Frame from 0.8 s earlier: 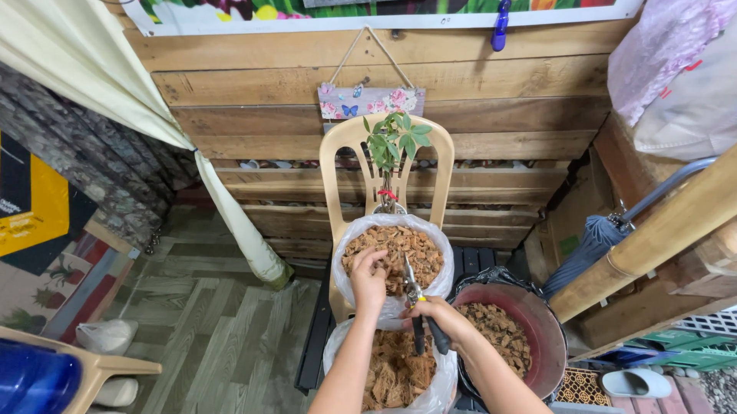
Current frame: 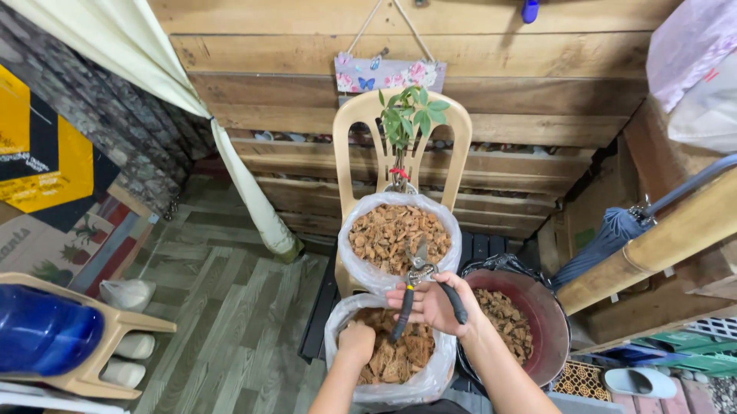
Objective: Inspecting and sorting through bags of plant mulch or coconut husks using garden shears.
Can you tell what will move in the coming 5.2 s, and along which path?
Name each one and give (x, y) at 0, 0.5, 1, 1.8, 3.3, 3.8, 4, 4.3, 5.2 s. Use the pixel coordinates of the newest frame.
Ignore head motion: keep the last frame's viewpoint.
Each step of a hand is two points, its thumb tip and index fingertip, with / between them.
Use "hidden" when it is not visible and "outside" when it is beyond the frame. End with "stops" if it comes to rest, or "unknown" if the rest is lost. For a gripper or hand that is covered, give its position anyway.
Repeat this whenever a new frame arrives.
brown coconut husk piece: hidden hidden (374, 312) (391, 238) (388, 251) (388, 251) (391, 246) (389, 235) (389, 247)
left hand: (363, 335)/(362, 332) (366, 347)/(365, 342) (366, 309)/(370, 306) (389, 241)/(393, 230) (395, 247)/(395, 243) (389, 244)/(390, 241) (388, 241)/(390, 238) (385, 238)/(386, 228) (392, 248)/(392, 240)
right hand: (437, 274)/(396, 286) (442, 290)/(396, 283) (440, 291)/(396, 279) (416, 311)/(408, 284) (409, 309)/(405, 297) (408, 306)/(409, 304) (410, 306)/(410, 302) (411, 307)/(405, 292) (409, 303)/(408, 299)

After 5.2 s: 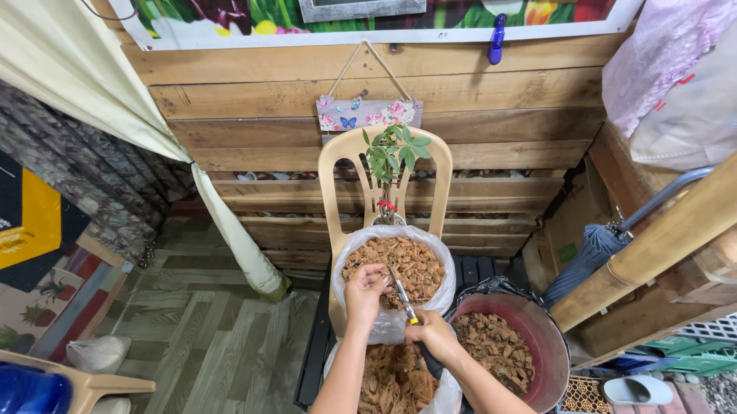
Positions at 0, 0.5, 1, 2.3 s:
left hand: (385, 278)/(385, 270) (387, 283)/(388, 277) (378, 274)/(377, 265) (371, 270)/(370, 261)

